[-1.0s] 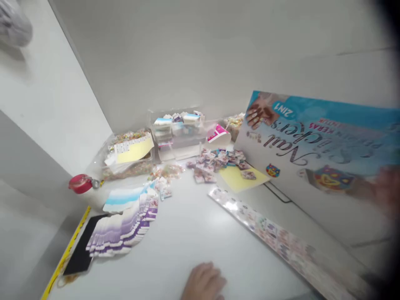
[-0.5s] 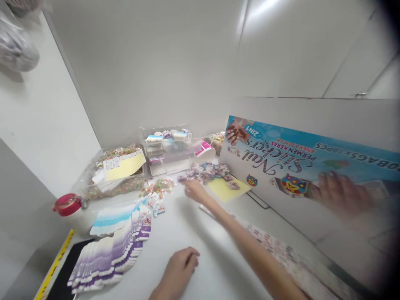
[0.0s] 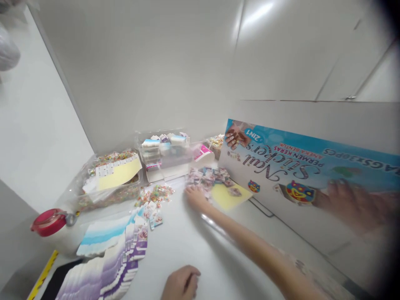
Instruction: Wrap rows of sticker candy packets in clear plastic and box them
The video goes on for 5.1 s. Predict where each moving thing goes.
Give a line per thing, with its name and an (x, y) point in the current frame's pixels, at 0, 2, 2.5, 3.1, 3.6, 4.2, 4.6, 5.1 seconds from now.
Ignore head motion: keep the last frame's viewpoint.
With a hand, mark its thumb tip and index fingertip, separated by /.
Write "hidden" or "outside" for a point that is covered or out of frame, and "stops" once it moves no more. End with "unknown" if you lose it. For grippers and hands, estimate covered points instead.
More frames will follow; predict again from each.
small white and blue cards: (156, 220) (156, 220) (156, 220) (154, 222) (160, 241) (157, 258) (158, 263) (155, 263)
pile of loose candy packets: (208, 178) (211, 185) (212, 189) stops
left hand: (195, 277)/(201, 279) (194, 273)/(199, 278) (193, 279)/(201, 282) (162, 249)/(163, 243) (150, 242)/(156, 230) (157, 247)/(165, 245) (162, 258)/(164, 253) (162, 256)/(162, 251)
right hand: (189, 196)/(185, 193) (203, 204)/(199, 202) (210, 228)/(203, 228) (166, 231)/(157, 221) (166, 228)/(163, 226) (163, 239)/(169, 249) (160, 241)/(166, 240) (157, 247)/(156, 245)

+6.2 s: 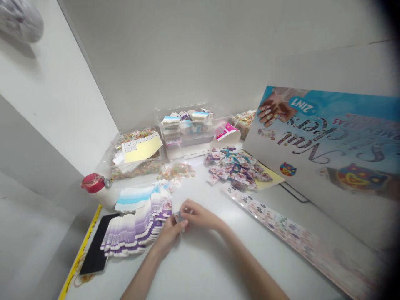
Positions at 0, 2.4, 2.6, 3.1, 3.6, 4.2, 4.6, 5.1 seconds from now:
small white and blue cards: (179, 220) hidden (183, 193) stops
clear plastic wrapping sheet: hidden (129, 157) (133, 154) (193, 220) (213, 280) outside (205, 276) (210, 254)
left hand: (187, 220)/(187, 216) (192, 228)/(197, 235) (191, 224)/(197, 230) (178, 218)/(187, 207) (203, 267)/(195, 231) (194, 251)/(201, 247) (177, 233)/(185, 229) (179, 218)/(185, 215)
right hand: (182, 215)/(183, 216) (131, 139)/(131, 142) (140, 135)/(137, 139) (214, 232)/(215, 235) (225, 250)/(218, 245) (207, 279)/(198, 267) (224, 266)/(218, 273) (240, 245)/(228, 246)

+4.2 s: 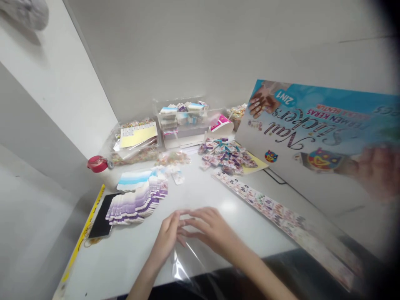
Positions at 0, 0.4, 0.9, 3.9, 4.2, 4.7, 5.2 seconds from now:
clear plastic wrapping sheet: (193, 248) (191, 229) (195, 211) (214, 214) (211, 217) (206, 224) (207, 222)
yellow backing sheet: (254, 165) (254, 165) (254, 165) (182, 218) hidden hidden hidden
left hand: (183, 212)/(189, 212) (170, 199)/(178, 199) (172, 185)/(177, 187) (154, 216)/(155, 208) unknown
right hand: (193, 233)/(187, 224) (206, 222)/(201, 228) (219, 204)/(210, 205) (193, 275)/(181, 277) unknown

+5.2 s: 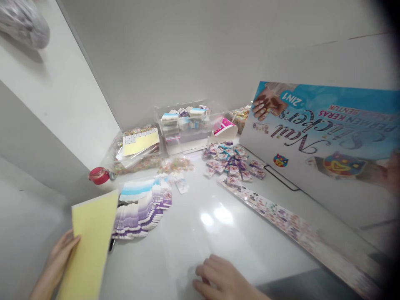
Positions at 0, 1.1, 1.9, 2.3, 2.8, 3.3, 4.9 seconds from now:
clear plastic wrapping sheet: (216, 240) (215, 241) (204, 244) (203, 243) (203, 244) (207, 246) (224, 254)
small stack of candy packets: hidden hidden (239, 172) (231, 166) (231, 164) (219, 231) (211, 232)
right hand: (201, 288)/(199, 289) (233, 183)/(231, 176) (241, 176)/(238, 167) (232, 170)/(232, 167) (233, 167)/(232, 163) (226, 238)/(217, 231) (218, 240)/(204, 228)

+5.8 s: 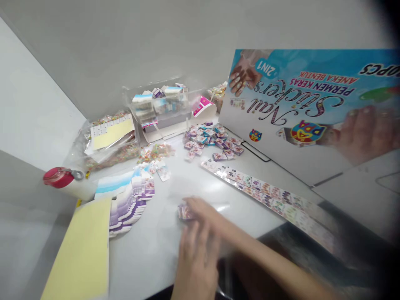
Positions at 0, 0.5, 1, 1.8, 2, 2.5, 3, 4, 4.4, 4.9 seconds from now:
clear plastic wrapping sheet: (203, 238) (198, 227) (197, 227) (200, 223) (201, 223) (202, 219) (202, 219) (204, 219) (205, 217) (202, 215)
small stack of candy packets: (186, 212) (191, 197) (187, 201) (193, 192) (191, 190) (186, 187) stops
left hand: (211, 257)/(220, 235) (222, 274)/(220, 259) (243, 276)/(244, 254) (197, 219)/(189, 198) (198, 224)/(190, 202) (181, 188)/(180, 179) (178, 185)/(181, 176) (174, 186)/(173, 175) stops
right hand: (190, 215)/(182, 202) (194, 203)/(192, 192) (193, 209)/(184, 193) (195, 197)/(192, 183) (193, 198)/(190, 182) (192, 193)/(187, 183) (193, 193)/(185, 180) (222, 152)/(224, 148) (216, 152)/(220, 146) (195, 139)/(199, 136)

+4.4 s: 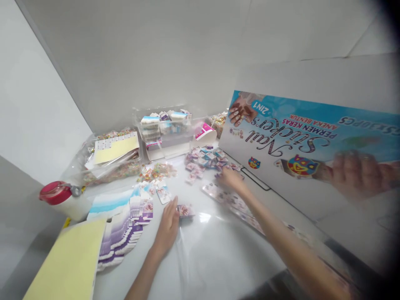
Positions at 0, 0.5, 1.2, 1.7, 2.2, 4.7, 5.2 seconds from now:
clear plastic wrapping sheet: (208, 250) (206, 247) (210, 251) (209, 252) (210, 253) (204, 237) (207, 241)
small stack of candy packets: hidden hidden (222, 189) (208, 189) (206, 237) (186, 226) (186, 226)
left hand: (177, 212)/(176, 198) (177, 213)/(177, 199) (180, 214)/(179, 200) (179, 214)/(178, 200) (180, 215)/(179, 201) (168, 211)/(171, 202) (167, 210)/(171, 202)
right hand: (218, 176)/(222, 170) (198, 162)/(202, 159) (218, 192)/(223, 190) (215, 199)/(214, 194) (216, 242)/(211, 241) unknown

